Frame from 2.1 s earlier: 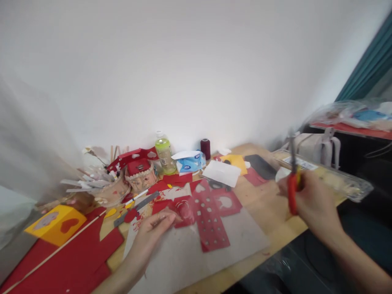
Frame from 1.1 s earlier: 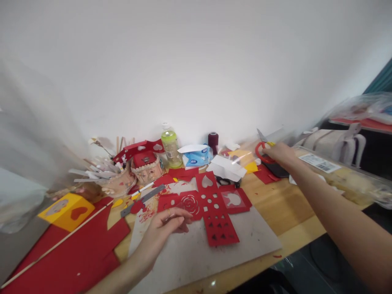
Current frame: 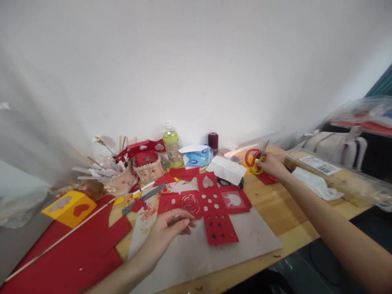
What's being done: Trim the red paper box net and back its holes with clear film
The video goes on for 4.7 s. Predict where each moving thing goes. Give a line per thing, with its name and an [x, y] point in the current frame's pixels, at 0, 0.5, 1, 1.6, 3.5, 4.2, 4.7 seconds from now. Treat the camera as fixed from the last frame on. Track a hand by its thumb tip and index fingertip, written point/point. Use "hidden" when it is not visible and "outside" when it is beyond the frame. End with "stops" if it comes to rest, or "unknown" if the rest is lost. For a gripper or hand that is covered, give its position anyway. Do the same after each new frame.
red and yellow scissors: [255, 158] [240, 163] stops
black smartphone: [272, 164] [265, 159] [268, 159] [244, 211] [182, 212] [173, 206] [188, 165]
small clear film piece: [194, 220] [194, 219] [193, 218] [181, 222] [163, 226] [153, 224] [162, 218]
left hand: [193, 218]/[193, 219] [193, 219]/[194, 219] [192, 219]/[194, 220] [183, 218]/[181, 189] [169, 194]/[169, 204] [162, 187]/[165, 197] [165, 188]/[169, 184]
right hand: [254, 157]/[256, 154] [262, 164]/[265, 161] [263, 163]/[274, 158] [248, 230]/[248, 190] unknown

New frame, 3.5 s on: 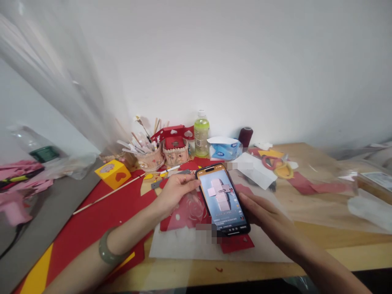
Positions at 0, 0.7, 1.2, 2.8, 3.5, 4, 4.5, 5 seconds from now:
black smartphone: [222, 200] [211, 193] [226, 156] [226, 142] stops
small clear film piece: [195, 208] [185, 204] [191, 201] [198, 206] [196, 200] [226, 206] [237, 200] [213, 214]
red paper box net with cutouts: [205, 216] [205, 216] [205, 216] [205, 216] [205, 216] [205, 216] [205, 216] [202, 190]
left hand: [204, 181]/[200, 189] [196, 173]/[195, 183] [196, 174]/[198, 172] [206, 194]/[206, 192] [198, 197]/[199, 191] [227, 184]/[221, 183] [201, 189]/[202, 191] [193, 212]/[199, 201]

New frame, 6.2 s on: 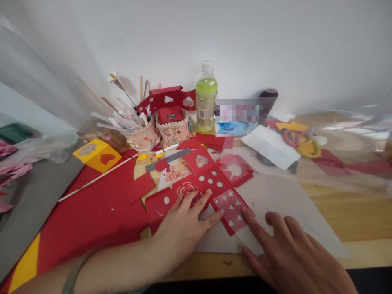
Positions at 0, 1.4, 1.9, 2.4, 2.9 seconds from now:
small clear film piece: [231, 210] [230, 210] [231, 210] [231, 210] [235, 219]
left hand: [200, 225]/[221, 212] [197, 225]/[220, 213] [207, 222]/[220, 213] [209, 215]/[219, 217] [237, 214]/[229, 216]
right hand: [254, 240]/[246, 213] [252, 242]/[243, 214] [248, 244]/[245, 213] [243, 259]/[247, 214] [238, 270]/[245, 215]

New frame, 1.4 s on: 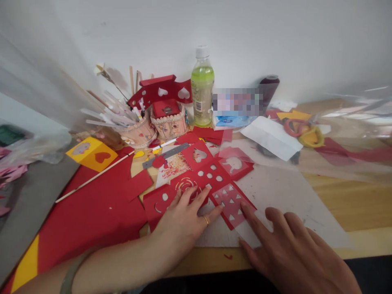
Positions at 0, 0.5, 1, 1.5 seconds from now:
small clear film piece: [230, 204] [232, 204] [232, 204] [235, 213]
left hand: [197, 220]/[220, 207] [207, 217]/[220, 207] [209, 210]/[219, 211] [237, 208]/[230, 210]
right hand: [253, 235]/[244, 207] [249, 237]/[246, 207] [245, 251]/[248, 207] [239, 263]/[246, 208]

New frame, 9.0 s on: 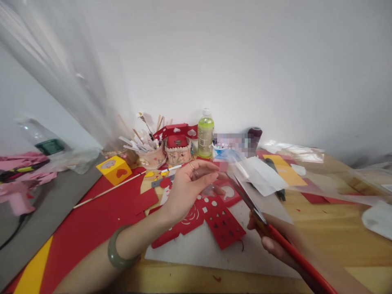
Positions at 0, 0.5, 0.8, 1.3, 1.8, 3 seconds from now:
red and yellow scissors: [260, 219] [259, 216] [257, 215] [260, 216] [259, 216] [268, 207]
small clear film piece: [230, 170] [228, 174] [228, 174] [227, 176] [231, 182] [230, 189]
left hand: [219, 173]/[215, 170] [223, 178]/[219, 175] [223, 178]/[219, 176] [222, 178]/[218, 175] [230, 186]/[225, 183] [229, 186]/[225, 185]

